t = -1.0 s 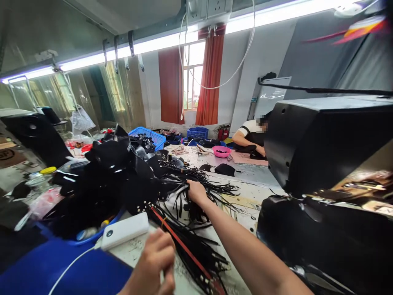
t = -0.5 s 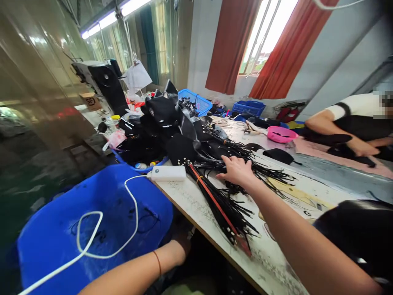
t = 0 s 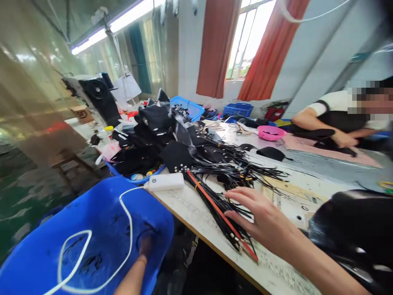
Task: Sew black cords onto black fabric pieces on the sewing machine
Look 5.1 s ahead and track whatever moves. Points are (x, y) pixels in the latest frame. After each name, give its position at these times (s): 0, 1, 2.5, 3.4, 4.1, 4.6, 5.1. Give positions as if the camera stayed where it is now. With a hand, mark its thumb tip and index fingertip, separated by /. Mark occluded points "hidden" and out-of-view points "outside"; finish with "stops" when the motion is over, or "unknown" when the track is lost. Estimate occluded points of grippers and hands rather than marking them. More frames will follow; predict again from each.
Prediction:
thin black cord: hidden (223, 203) (265, 208) (289, 207) (262, 197) (262, 195) (258, 193)
left hand: (160, 239)/(159, 234) (197, 183)/(198, 185) (257, 207)/(264, 211) (285, 207)/(282, 218) (218, 178)/(217, 178) (212, 158)/(207, 155) (208, 155)/(203, 155)
right hand: (228, 208)/(224, 196) (260, 227)/(257, 233) (264, 212)/(267, 205) (306, 208)/(293, 205) (341, 228)/(328, 230) (332, 238)/(323, 236) (334, 240)/(321, 238)

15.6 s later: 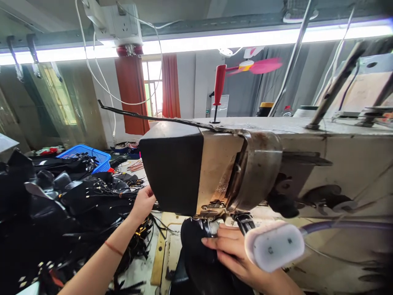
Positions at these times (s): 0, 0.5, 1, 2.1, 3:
black fabric piece: (201, 257) (199, 253) (203, 259) (205, 270) (207, 270)
thin black cord: (156, 211) (128, 182) (115, 185) (193, 232) (196, 238)
left hand: (165, 191)/(165, 190) (121, 178)/(120, 173) (109, 178)/(103, 178) (195, 234)/(192, 233) (196, 239)/(195, 241)
right hand: (218, 249)/(203, 241) (217, 251)/(203, 241) (219, 254)/(205, 245) (219, 258)/(212, 256) (214, 242)/(206, 235)

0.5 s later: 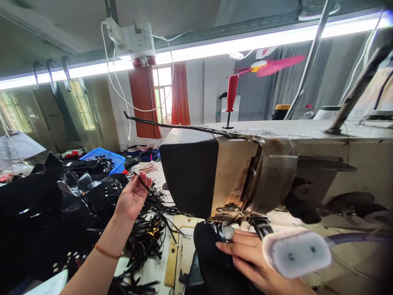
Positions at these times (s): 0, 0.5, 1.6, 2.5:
black fabric piece: (214, 257) (218, 264) (221, 275) (223, 275)
thin black cord: (144, 184) (133, 186) (207, 236) (210, 242)
left hand: (137, 180)/(137, 175) (128, 179)/(123, 179) (209, 238)/(206, 237) (210, 243)/(209, 245)
right hand: (232, 257)/(217, 246) (235, 260)/(220, 250) (235, 264)/(228, 261) (229, 247)/(220, 240)

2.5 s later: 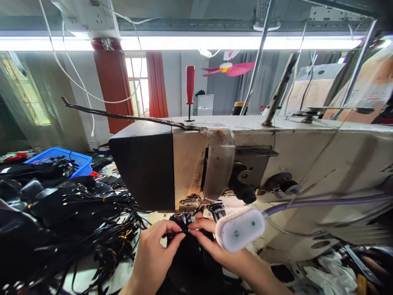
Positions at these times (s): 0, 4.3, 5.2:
black fabric piece: (189, 261) (187, 253) (188, 253)
thin black cord: (179, 233) (177, 224) (179, 222)
left hand: (179, 234)/(178, 235) (173, 223)/(172, 233) (180, 225)/(174, 234)
right hand: (195, 234)/(189, 229) (205, 236)/(193, 225) (197, 215)/(193, 221)

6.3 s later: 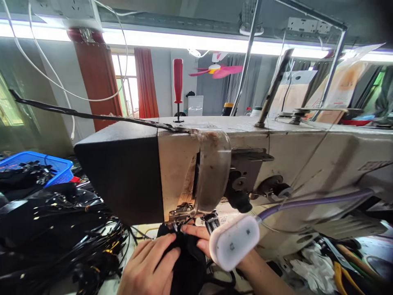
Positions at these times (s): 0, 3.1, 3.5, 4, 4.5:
black fabric piece: (187, 264) (189, 269) (180, 269) (177, 273) (180, 271)
thin black cord: hidden hidden hidden (82, 271) outside
left hand: (163, 259)/(179, 253) (165, 247)/(178, 244) outside (69, 284)/(81, 284) outside
right hand: (194, 237)/(183, 231) (192, 244)/(188, 242) (188, 243)/(182, 243) (185, 243)/(181, 247) (185, 244)/(181, 250)

